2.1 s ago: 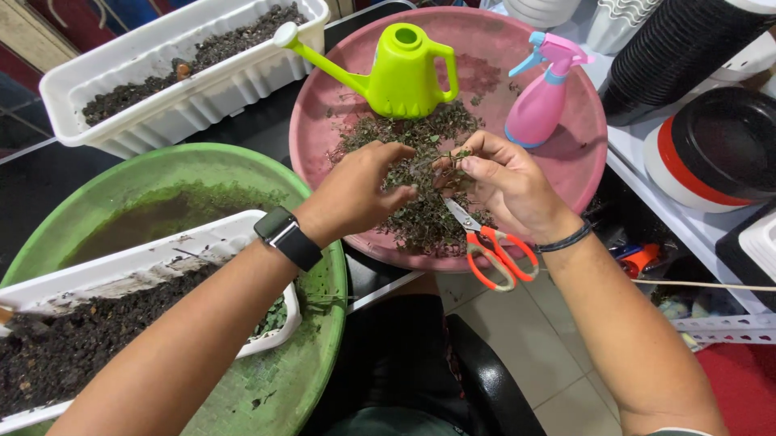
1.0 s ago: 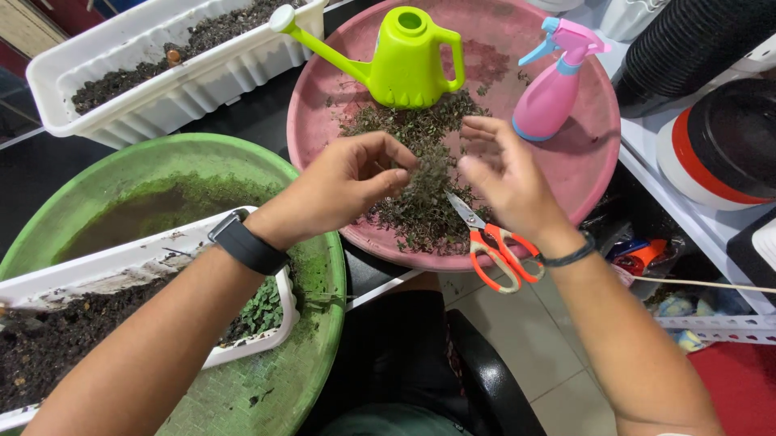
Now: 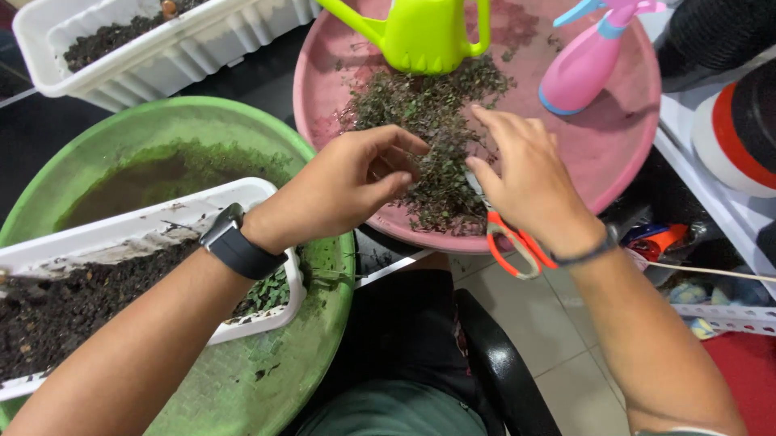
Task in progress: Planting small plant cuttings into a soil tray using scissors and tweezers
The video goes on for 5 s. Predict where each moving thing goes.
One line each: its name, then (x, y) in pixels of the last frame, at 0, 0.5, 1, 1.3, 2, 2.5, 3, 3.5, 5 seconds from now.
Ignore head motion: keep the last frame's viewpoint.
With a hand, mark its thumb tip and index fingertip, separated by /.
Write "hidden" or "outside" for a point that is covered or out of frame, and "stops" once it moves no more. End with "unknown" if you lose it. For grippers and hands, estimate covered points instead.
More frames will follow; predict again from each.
small leafy plant cutting: hidden hidden hidden (270, 298) (180, 276) (170, 326) (177, 275) (142, 288) (169, 252)
left hand: (410, 178)/(428, 158) (308, 225)/(310, 201) (212, 285)/(212, 263) (231, 298)/(226, 275) (129, 324)/(127, 322) (159, 340)/(168, 347) (112, 342)/(104, 316) (126, 304)/(131, 303) (172, 277)/(163, 256)
right hand: (468, 162)/(468, 115) (379, 270)/(377, 261) (363, 241)/(381, 228) (298, 302)/(318, 271) (188, 306)/(194, 258) (169, 329)/(173, 310) (174, 306)/(199, 301) (167, 314)/(177, 288) (333, 259)/(331, 254)

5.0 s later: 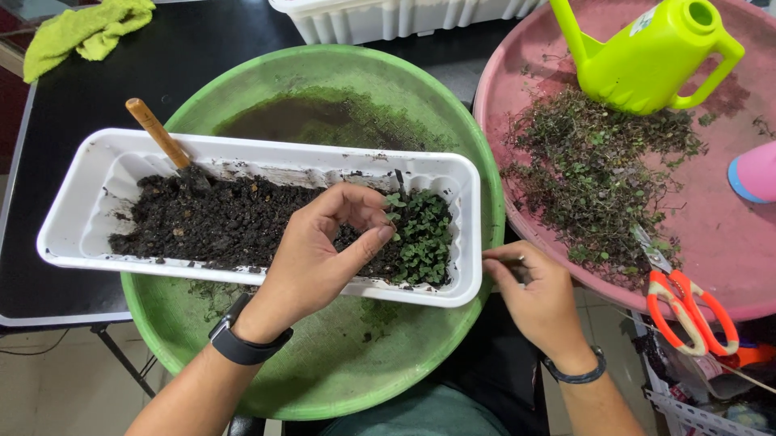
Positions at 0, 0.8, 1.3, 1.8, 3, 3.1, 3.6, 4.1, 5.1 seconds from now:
small leafy plant cutting: (393, 206) (379, 202) (379, 202) (382, 204) (393, 214) (404, 229) (428, 199) (438, 212) (462, 196)
metal tweezers: hidden (534, 248) (534, 241) (550, 220) (475, 206) (485, 200) (483, 203) (483, 209) (521, 197)
left hand: (388, 230)/(384, 208) (375, 222)/(371, 206) (375, 222)/(370, 207) (380, 226)/(374, 207) (384, 233)/(380, 205) (379, 230)/(382, 207) (394, 242)/(391, 249) (397, 247)/(388, 257) (414, 205)/(429, 183)
right hand: (489, 263)/(486, 256) (541, 248)/(540, 243) (554, 244)/(554, 238) (603, 206)/(584, 204) (466, 211)/(492, 197) (481, 206)/(506, 188) (492, 206)/(512, 187) (490, 211)/(512, 192) (517, 198)/(537, 189)

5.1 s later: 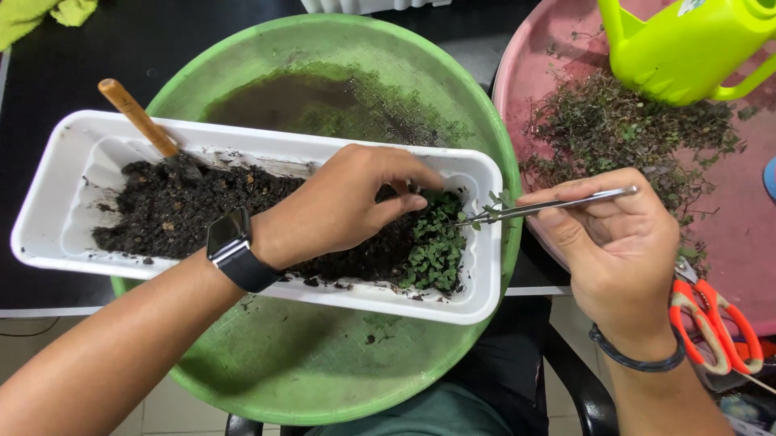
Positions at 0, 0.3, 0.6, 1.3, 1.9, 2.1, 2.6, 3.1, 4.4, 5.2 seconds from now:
small leafy plant cutting: (485, 211) (460, 209) (435, 208) (419, 212) (412, 212) (412, 213) (430, 220) stops
metal tweezers: (548, 206) (529, 203) (492, 197) (458, 204) (446, 201) (442, 200) (433, 198) (431, 197) (453, 199) (448, 197)
thin metal spatula tool: (409, 187) hidden hidden hidden hidden hidden hidden hidden (377, 177) (362, 172)
left hand: (425, 209)/(443, 185) (425, 198)/(432, 193) (405, 186)/(408, 180) (394, 188)/(398, 186) (393, 190)/(395, 187) (391, 192)/(396, 185) (392, 191)/(397, 187) (391, 193)/(396, 188) (386, 187)/(390, 183) (374, 180)/(382, 177)
right hand: (543, 207)/(567, 199) (512, 209)/(529, 201) (476, 198)/(481, 190) (441, 199)/(439, 199) (454, 201)/(442, 211) (452, 203)/(439, 210) (449, 205)/(449, 202) (450, 194)/(447, 200) (467, 203)/(467, 201) (455, 197)/(454, 196)

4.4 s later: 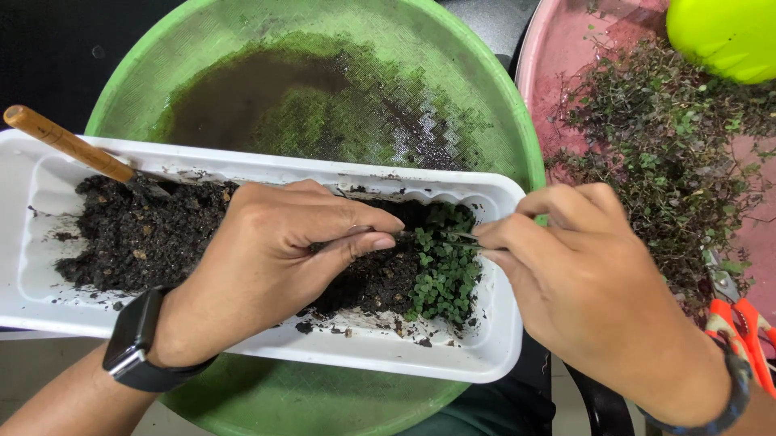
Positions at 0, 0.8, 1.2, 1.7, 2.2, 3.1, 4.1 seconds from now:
metal tweezers: (473, 240) (467, 237) (442, 231) (474, 219) (463, 220) (465, 223) (485, 259)
thin metal spatula tool: (378, 231) (358, 232) (366, 227) (375, 212) (391, 208) hidden hidden
left hand: (390, 243)/(395, 236) (374, 242)/(384, 233) (368, 237)/(378, 226) (363, 221)/(377, 212) (373, 224)/(387, 210) (430, 247)/(434, 241) (428, 243)/(432, 237)
right hand: (490, 245)/(490, 243) (475, 236)/(474, 236) (460, 230)/(460, 235) (485, 226)/(481, 215) (477, 225)/(474, 225) (481, 226)/(480, 225) (503, 269)/(494, 263)

